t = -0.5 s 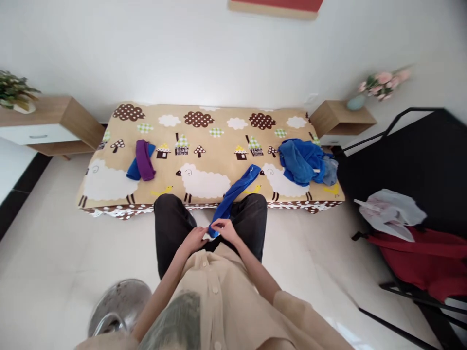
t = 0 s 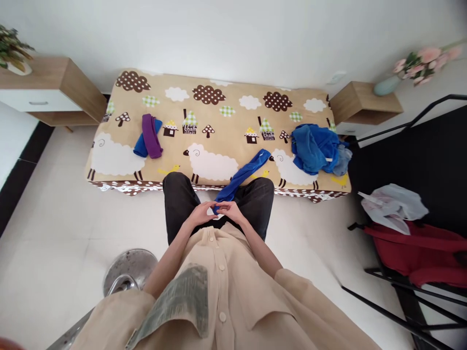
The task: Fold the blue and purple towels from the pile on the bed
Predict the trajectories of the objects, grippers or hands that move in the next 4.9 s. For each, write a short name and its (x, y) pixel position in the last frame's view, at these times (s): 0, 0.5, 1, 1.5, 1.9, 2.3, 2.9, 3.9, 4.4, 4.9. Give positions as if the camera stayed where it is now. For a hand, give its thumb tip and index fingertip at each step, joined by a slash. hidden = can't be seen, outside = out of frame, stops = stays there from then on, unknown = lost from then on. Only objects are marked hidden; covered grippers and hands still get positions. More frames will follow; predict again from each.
blue towel: (241, 176) (241, 175) (240, 177) (236, 185) (200, 178) (145, 161) (139, 179) (227, 146) (228, 151) (225, 122)
left hand: (216, 216)/(218, 205) (213, 209)/(219, 208) (207, 197)/(210, 199) (197, 189)/(199, 190) (150, 133)/(155, 135) outside/(40, 108) outside (136, 118)/(136, 118) (162, 123)/(162, 124) (163, 122)/(165, 121)
right hand: (216, 212)/(215, 206) (216, 210)/(216, 207) (223, 201)/(220, 201) (219, 206)/(220, 206) (224, 205)/(225, 205) (220, 211)/(222, 212) (232, 197)/(228, 196) (322, 148)/(323, 146) (296, 134)/(296, 132) (289, 133)/(287, 132)

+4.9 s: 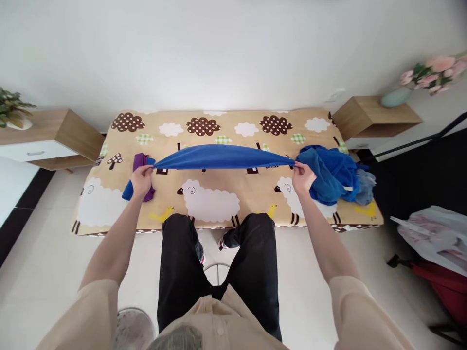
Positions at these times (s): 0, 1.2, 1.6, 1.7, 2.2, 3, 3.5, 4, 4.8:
blue towel: (221, 157) (220, 191) (221, 192) (221, 192) (222, 196) stops
left hand: (151, 169)/(154, 166) (160, 211)/(164, 213) (169, 215)/(169, 215) (171, 215)/(169, 218) (174, 219)/(176, 216) (181, 201)/(181, 202) (182, 201)/(182, 202) stops
right hand: (296, 168)/(294, 165) (278, 211)/(275, 213) (278, 216)/(273, 215) (276, 215)/(273, 214) unknown

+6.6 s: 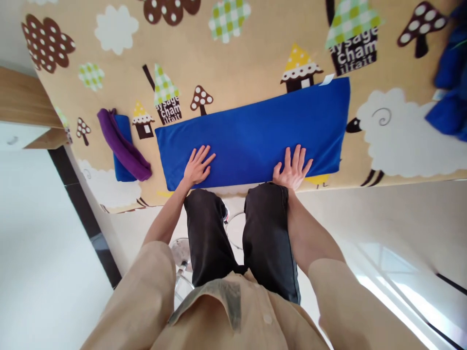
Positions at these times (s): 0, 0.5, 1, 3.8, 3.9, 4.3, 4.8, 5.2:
left hand: (209, 166)/(214, 154) (176, 152)/(166, 139) (240, 142)/(245, 127) (184, 202)/(176, 193) (182, 201)/(178, 194) (220, 244)/(212, 226) (254, 224)/(251, 204) (239, 195)/(243, 189)
right hand: (279, 164)/(287, 148) (278, 164)/(288, 148) (279, 164)/(287, 148) (345, 186)/(360, 180) (341, 198)/(349, 194) (285, 268)/(313, 250) (300, 246)/(334, 235) (296, 245)/(329, 232)

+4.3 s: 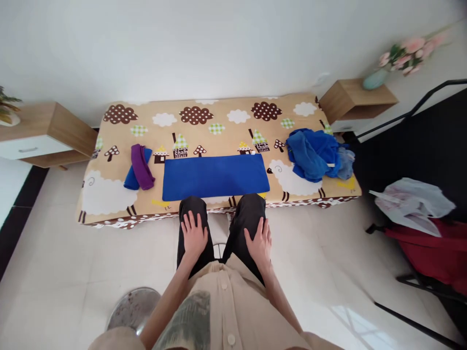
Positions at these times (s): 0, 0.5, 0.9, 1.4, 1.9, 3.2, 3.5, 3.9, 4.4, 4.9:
blue towel: (215, 176) (215, 176) (215, 176) (215, 176) (215, 176) (224, 162) (222, 136) (201, 134) (207, 156) (202, 155)
left hand: (204, 226)/(199, 214) (228, 221)/(226, 210) (219, 199)/(221, 197) (217, 197)/(221, 191) (218, 198)/(223, 193) (206, 176)/(208, 175) (184, 124)/(182, 131) (122, 74)/(123, 91) (125, 91)/(119, 103) (148, 125)/(138, 129)
right hand: (247, 229)/(261, 217) (255, 220)/(269, 208) (252, 218)/(266, 205) (227, 174)/(225, 173) (214, 158)/(215, 158) (238, 132)/(237, 130) unknown

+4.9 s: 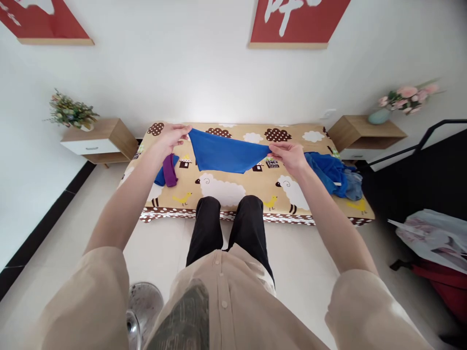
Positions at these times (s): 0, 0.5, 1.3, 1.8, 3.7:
blue towel: (225, 153) (223, 172) (227, 156) (226, 167) (226, 173)
left hand: (195, 129)/(188, 131) (199, 149)/(194, 152) (206, 171)/(203, 174) unknown
right hand: (266, 145)/(271, 146) (254, 155)/(259, 156) (244, 173)/(248, 173) (242, 188)/(249, 188) unknown

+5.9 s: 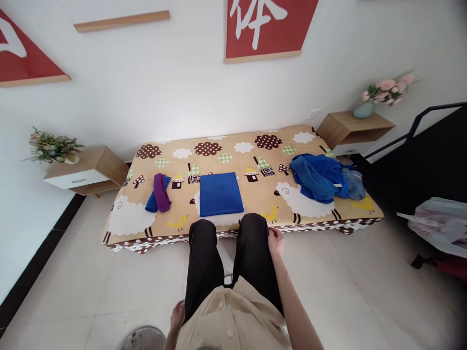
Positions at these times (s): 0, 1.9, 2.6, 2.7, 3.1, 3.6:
right hand: (269, 228)/(263, 226) (240, 210)/(244, 211) (245, 211)/(243, 211) (244, 211)/(244, 211) (246, 212)/(243, 210) (244, 209)/(239, 210)

